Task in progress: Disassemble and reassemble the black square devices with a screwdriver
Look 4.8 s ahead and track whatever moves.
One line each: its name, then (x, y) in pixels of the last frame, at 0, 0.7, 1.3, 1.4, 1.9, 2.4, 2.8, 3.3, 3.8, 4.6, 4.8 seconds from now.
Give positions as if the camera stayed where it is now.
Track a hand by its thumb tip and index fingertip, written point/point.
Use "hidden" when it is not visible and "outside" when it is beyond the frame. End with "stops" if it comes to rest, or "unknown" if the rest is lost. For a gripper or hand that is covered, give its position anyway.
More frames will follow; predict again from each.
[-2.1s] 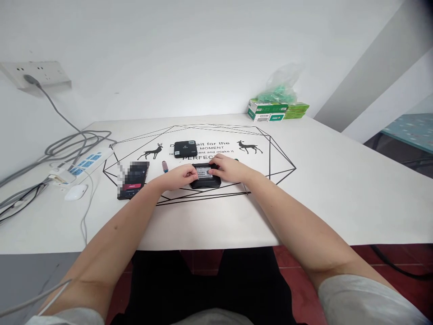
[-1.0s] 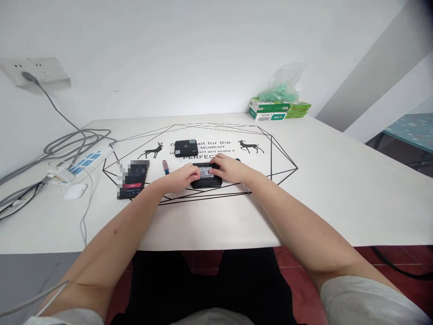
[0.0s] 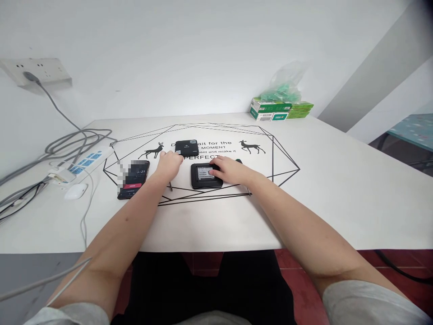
black square device with white label: (206, 176) (206, 176) (206, 176) (206, 176) (206, 176) (210, 180) (211, 181) stops
green and black screwdriver: (239, 162) (239, 162) (239, 162) (239, 162) (237, 160) (235, 158) (230, 147) (227, 150) (228, 149) stops
left hand: (177, 163)/(180, 168) (191, 159)/(194, 163) (197, 162)/(197, 167) (197, 163)/(197, 168) (203, 182)/(200, 165) (207, 195)/(204, 167) (211, 199)/(207, 166) (216, 198)/(216, 168) stops
right hand: (209, 171)/(208, 167) (208, 171)/(208, 167) (209, 171)/(208, 168) (209, 171)/(208, 168) (220, 162)/(222, 158) (229, 151)/(232, 141) (228, 141)/(234, 125) (224, 147)/(228, 128) (223, 146)/(228, 129) (224, 146)/(230, 130) (228, 143)/(234, 127)

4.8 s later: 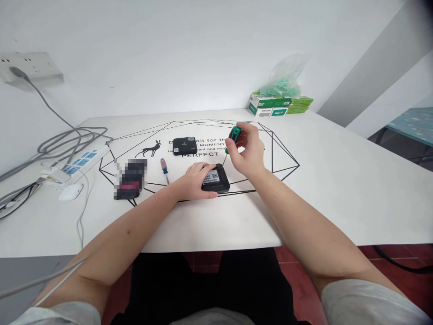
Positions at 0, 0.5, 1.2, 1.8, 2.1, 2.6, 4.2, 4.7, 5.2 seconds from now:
green and black screwdriver: (230, 145) (231, 145) (224, 151) (225, 151) (226, 152) (225, 151) stops
left hand: (217, 196)/(218, 166) (220, 193)/(217, 168) (213, 190)/(209, 166) (208, 186)/(202, 165) stops
right hand: (227, 140)/(233, 123) (227, 140)/(233, 123) (215, 148)/(224, 136) unknown

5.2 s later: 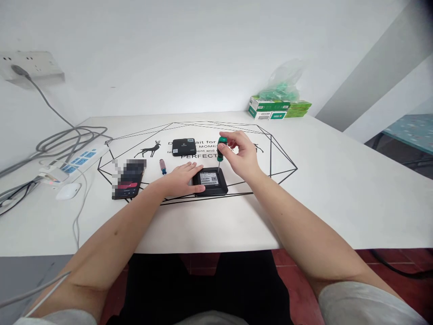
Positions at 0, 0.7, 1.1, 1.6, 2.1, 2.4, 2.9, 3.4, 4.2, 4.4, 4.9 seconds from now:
green and black screwdriver: (221, 153) (223, 155) (222, 155) (221, 152) (208, 166) (206, 170) (210, 168) (207, 168) (211, 168) (207, 169) (203, 168)
left hand: (206, 188)/(201, 166) (202, 200)/(201, 166) (198, 202)/(200, 166) (199, 200)/(198, 165) (202, 201)/(206, 169) stops
right hand: (218, 144)/(218, 135) (219, 146)/(224, 141) (225, 145)/(221, 141) (217, 149)/(219, 136) (205, 167)/(205, 153) (199, 172)/(200, 157) (208, 162)/(211, 158) (207, 165)/(199, 155) (201, 168)/(205, 159) (205, 167)/(201, 157) (205, 165)/(196, 154)

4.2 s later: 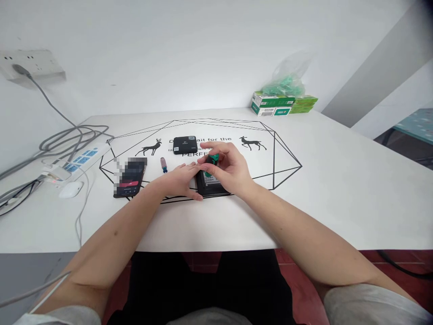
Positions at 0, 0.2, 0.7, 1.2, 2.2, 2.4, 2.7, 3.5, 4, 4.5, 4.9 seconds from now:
right hand: (202, 166)/(206, 157) (206, 166)/(201, 156) (205, 164)/(196, 153) (206, 162)/(206, 156) (214, 156)/(200, 152) (212, 156)/(204, 152) (205, 161)/(211, 155) (212, 158)/(199, 153) (205, 161)/(208, 152) (202, 166)/(206, 156) (205, 165)/(201, 153)

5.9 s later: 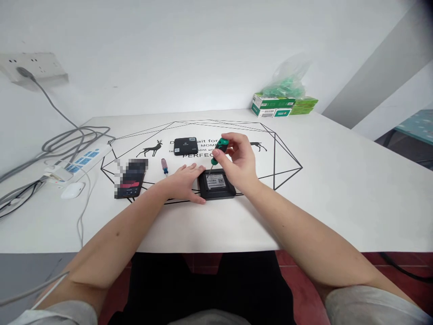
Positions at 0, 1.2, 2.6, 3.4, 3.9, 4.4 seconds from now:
right hand: (212, 152)/(218, 138) (214, 151)/(212, 141) (214, 149)/(213, 141) (214, 148)/(207, 140) (215, 148)/(213, 141) (214, 150)/(210, 143)

